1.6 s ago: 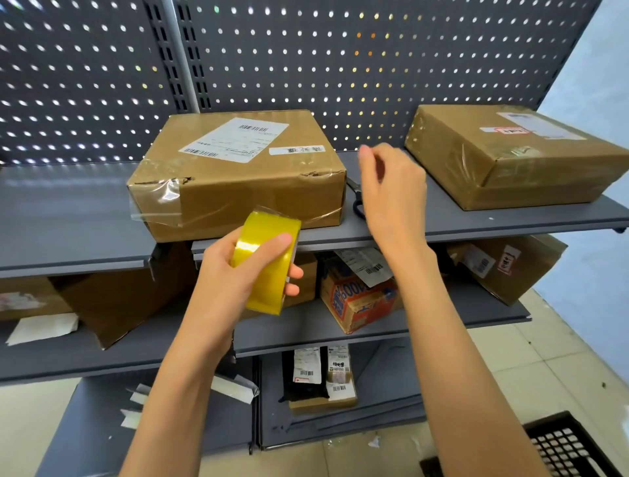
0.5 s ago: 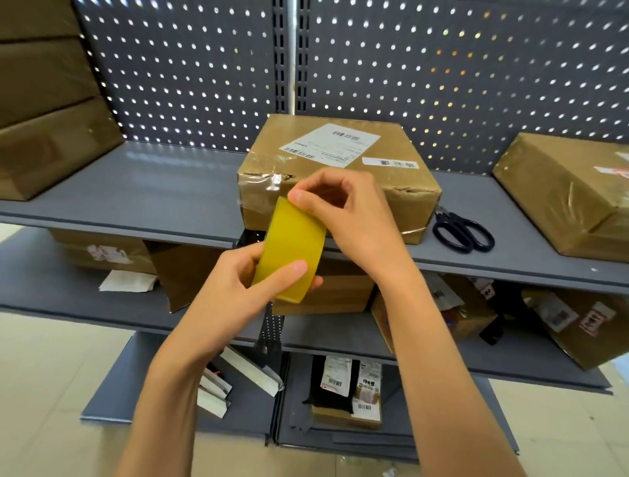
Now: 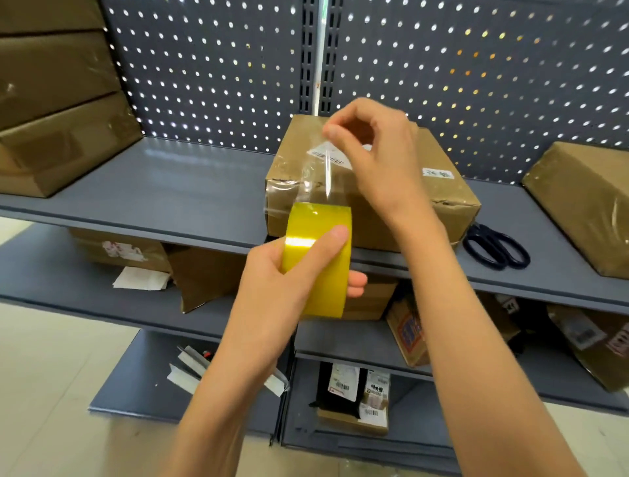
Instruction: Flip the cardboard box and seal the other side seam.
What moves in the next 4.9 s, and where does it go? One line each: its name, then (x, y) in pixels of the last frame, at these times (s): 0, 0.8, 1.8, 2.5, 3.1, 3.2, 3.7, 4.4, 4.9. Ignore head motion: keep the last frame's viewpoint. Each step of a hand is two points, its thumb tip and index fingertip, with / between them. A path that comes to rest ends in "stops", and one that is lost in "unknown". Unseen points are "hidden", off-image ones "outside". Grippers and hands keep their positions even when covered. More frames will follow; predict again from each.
yellow tape roll: (317, 260) (308, 248) (299, 284) (303, 283) (305, 282) (305, 282) (304, 284) stops
dark-handled scissors: (491, 245) (491, 245) (491, 245) (491, 245) (483, 238) (482, 237) (467, 178) (412, 254) (395, 266)
left hand: (344, 230)/(350, 251) (335, 220)/(339, 229) (321, 244)/(327, 254) (329, 241)/(331, 248) (330, 237)/(335, 248) (331, 237)/(334, 248) (326, 240)/(328, 250) (326, 245)/(328, 253) (325, 248)/(328, 255)
right hand: (323, 126)/(322, 135) (322, 128)/(312, 126) (309, 163)/(292, 150) (407, 163)/(394, 154) (487, 241)/(501, 247) (483, 242)/(497, 250) (459, 198)/(476, 186) (400, 294)/(415, 262) (390, 296)/(396, 272)

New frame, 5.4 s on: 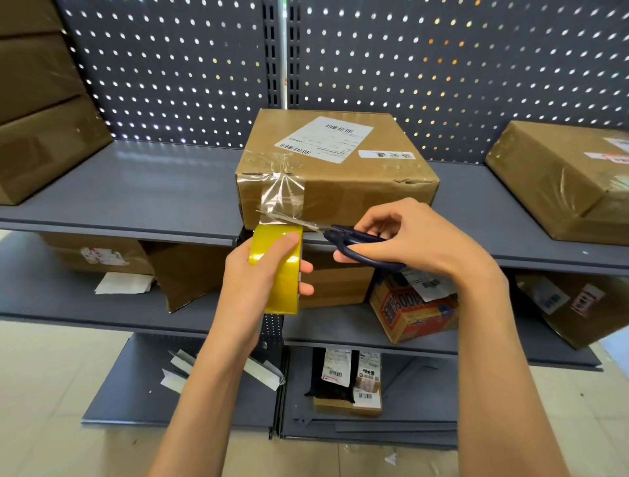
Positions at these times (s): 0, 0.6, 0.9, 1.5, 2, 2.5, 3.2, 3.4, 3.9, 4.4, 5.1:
yellow tape roll: (276, 269) (276, 268) (275, 277) (278, 269) (346, 266) (350, 258) (272, 228) (192, 200) (186, 189) (179, 192) (179, 192)
dark-handled scissors: (339, 236) (343, 235) (342, 244) (373, 175) (491, 201) (462, 215) (467, 222) stops
left hand: (296, 230)/(300, 236) (297, 232)/(300, 239) (292, 241)/(296, 248) (301, 244)/(302, 247) (389, 248)/(385, 249) (399, 237)/(392, 238) (333, 221)/(329, 209) (237, 199)/(200, 200) (195, 200)/(185, 178) (254, 167)/(269, 136) (272, 172)/(278, 151)
right hand: (331, 253)/(348, 246) (340, 250)/(349, 242) (334, 260)/(345, 249) (364, 199)/(378, 187) (498, 213)/(502, 220) (472, 223)/(474, 217) (410, 153)/(411, 152) (351, 138)/(353, 140) (267, 145)/(273, 148) (261, 162)/(274, 137) (277, 171)/(303, 150)

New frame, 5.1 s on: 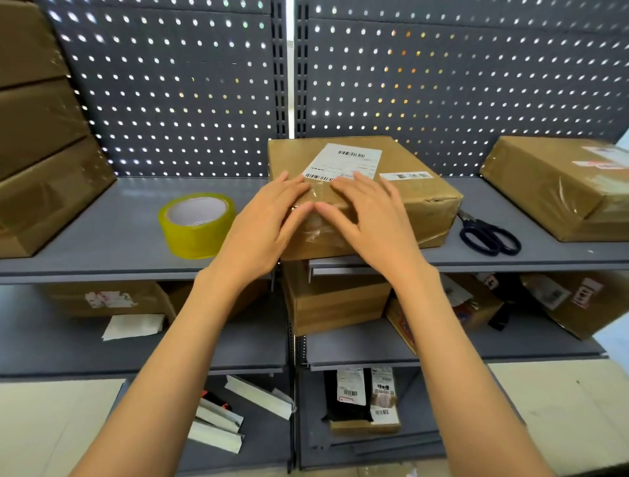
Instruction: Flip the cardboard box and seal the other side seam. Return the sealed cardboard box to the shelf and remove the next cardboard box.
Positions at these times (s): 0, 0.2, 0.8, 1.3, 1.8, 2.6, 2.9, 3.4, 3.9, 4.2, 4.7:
cardboard box with two white labels: (359, 195) (359, 195) (359, 195) (361, 194) (363, 191) (434, 140) (471, 103) (594, 89) outside outside outside
left hand: (311, 203)/(309, 181) (313, 222)/(308, 189) (328, 247)/(302, 168) (311, 188)/(287, 184) (305, 196)/(288, 184) (366, 158)/(340, 141) (395, 118)/(375, 100) (509, 95)/(485, 83) outside outside outside
right hand: (316, 202)/(332, 178) (319, 217)/(335, 185) (319, 231)/(340, 164) (437, 184)/(462, 188) (442, 189)/(450, 188) (536, 153)/(536, 148) (582, 122)/(586, 118) outside outside outside outside

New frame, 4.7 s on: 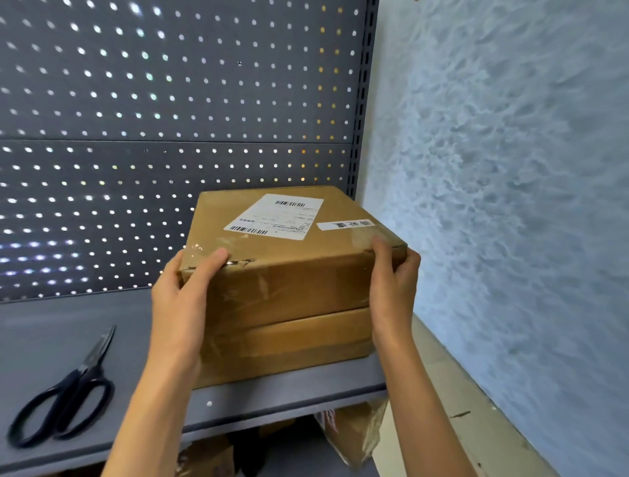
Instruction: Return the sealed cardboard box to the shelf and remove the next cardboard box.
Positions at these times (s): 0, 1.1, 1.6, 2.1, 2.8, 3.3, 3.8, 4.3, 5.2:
cardboard box with two white labels: (287, 254) (275, 256) (291, 241) stops
left hand: (221, 246)/(221, 240) (204, 244)/(205, 242) (177, 223)/(165, 204) outside unknown
right hand: (378, 233)/(391, 234) (361, 233)/(380, 236) (344, 215)/(358, 200) (119, 211)/(136, 197) outside unknown

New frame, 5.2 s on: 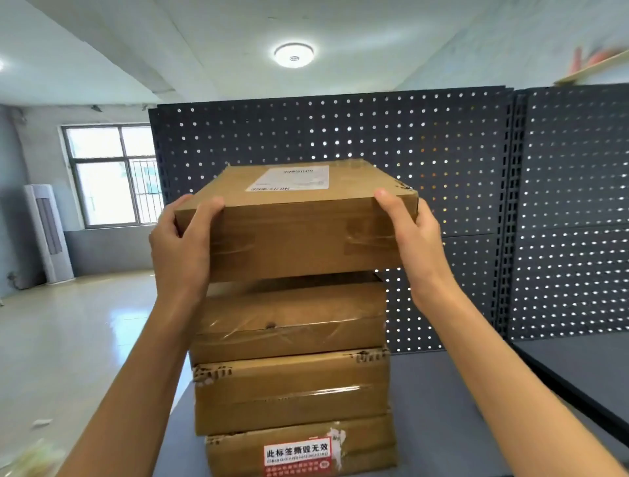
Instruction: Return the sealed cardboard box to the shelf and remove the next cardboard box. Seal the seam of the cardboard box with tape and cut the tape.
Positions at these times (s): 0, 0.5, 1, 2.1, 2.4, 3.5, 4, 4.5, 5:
cardboard box with one shipping label: (298, 218) (468, 195) outside outside outside outside stops
left hand: (213, 195)/(201, 188) (447, 180)/(374, 158) (607, 234)/(558, 211) (610, 380)/(576, 358) (599, 369)/(562, 348) outside outside outside outside
right hand: (379, 190)/(377, 193) (599, 167)/(564, 174) outside outside outside outside outside outside outside

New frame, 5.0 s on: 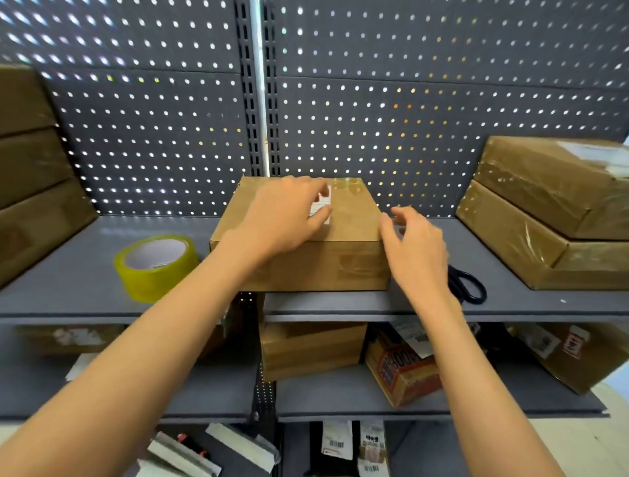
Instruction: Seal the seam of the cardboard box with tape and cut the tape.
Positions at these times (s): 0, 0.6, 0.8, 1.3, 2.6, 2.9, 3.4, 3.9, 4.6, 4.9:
yellow tape roll: (156, 267) (156, 267) (165, 266) (158, 225) (338, 193) (328, 187) (325, 186) (325, 217) (323, 205) (335, 224)
left hand: (334, 197)/(330, 185) (141, 241)/(133, 233) (167, 256)/(155, 245) (185, 233)/(168, 217) (367, 204)/(350, 195) (356, 195)/(344, 197) (357, 195)/(340, 195) (370, 231)/(335, 224) (375, 229)/(343, 194) (378, 249)/(355, 211)
right hand: (386, 211)/(392, 205) (213, 206)/(221, 201) (194, 212)/(205, 207) (262, 196)/(266, 192) (377, 183)/(370, 160) (363, 194)/(365, 162) (359, 187)/(360, 167) (356, 190)/(352, 191) (361, 167)/(353, 169) (344, 190)/(351, 185)

